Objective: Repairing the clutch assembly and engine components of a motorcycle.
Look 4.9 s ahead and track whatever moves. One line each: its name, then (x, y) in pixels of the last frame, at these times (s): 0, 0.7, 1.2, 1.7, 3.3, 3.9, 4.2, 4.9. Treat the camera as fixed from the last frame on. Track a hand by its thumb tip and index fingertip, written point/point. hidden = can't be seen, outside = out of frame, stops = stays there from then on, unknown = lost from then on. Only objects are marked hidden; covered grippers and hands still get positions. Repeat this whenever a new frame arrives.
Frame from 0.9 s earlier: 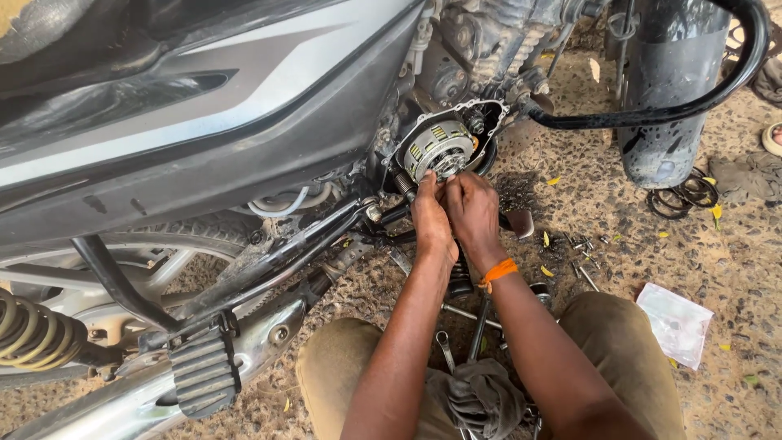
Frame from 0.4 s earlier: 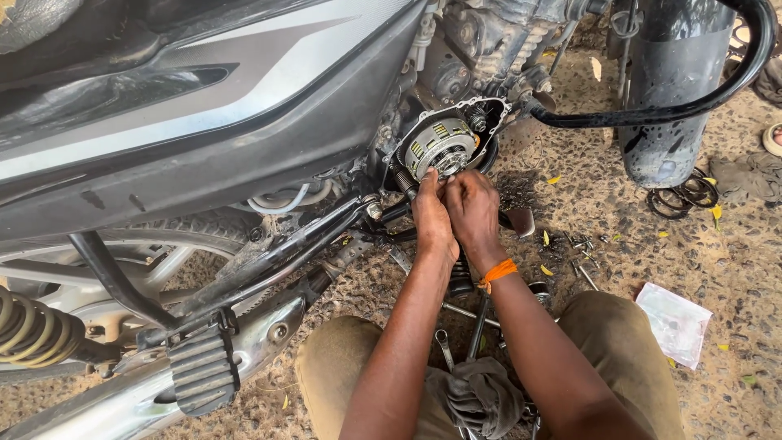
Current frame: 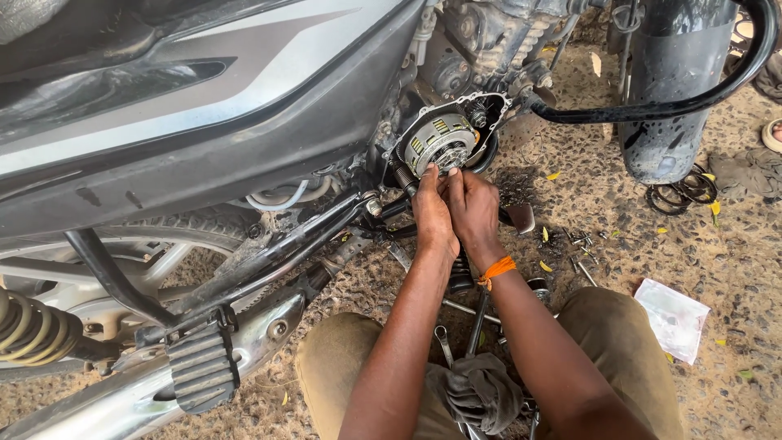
grey cloth rag: (478, 392) (478, 392) (478, 392) (478, 392) (570, 294) (565, 408) outside (540, 384)
left hand: (431, 169)/(454, 172) (429, 168)/(454, 171) (428, 168)/(451, 167) (443, 175)/(459, 175) (520, 256)/(523, 254) (477, 337)/(480, 311) unknown
right hand: (454, 172)/(451, 190) (454, 176)/(455, 187) (455, 172)/(457, 185) (519, 244)/(507, 254) (498, 323)/(524, 268) outside/(625, 386) outside (599, 429)/(579, 384)

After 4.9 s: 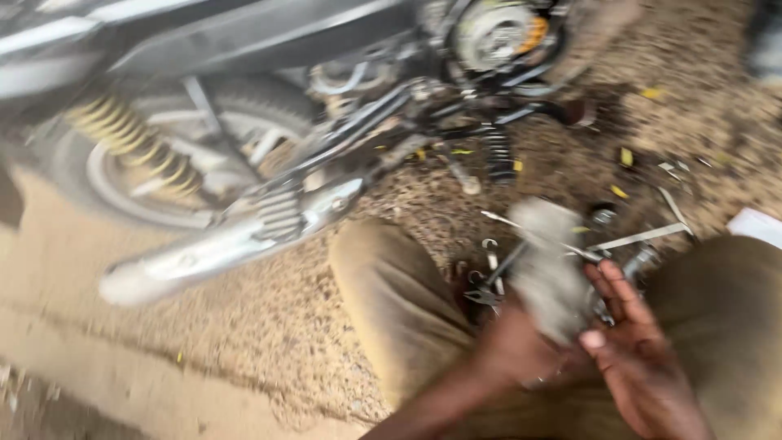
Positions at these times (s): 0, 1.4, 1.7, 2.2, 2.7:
grey cloth rag: (547, 266) (527, 249) (502, 276) stops
metal pliers: (487, 298) (487, 298) (480, 296) (470, 294) (460, 291)
left hand: (557, 327)/(556, 306) (453, 270)/(449, 247) (457, 265)/(448, 246) (454, 258)/(451, 241) (456, 246)/(446, 220)
right hand: (604, 318)/(597, 276) (527, 270)/(531, 253) (497, 342)/(499, 336) (501, 374)/(506, 374) (464, 326)/(458, 315)

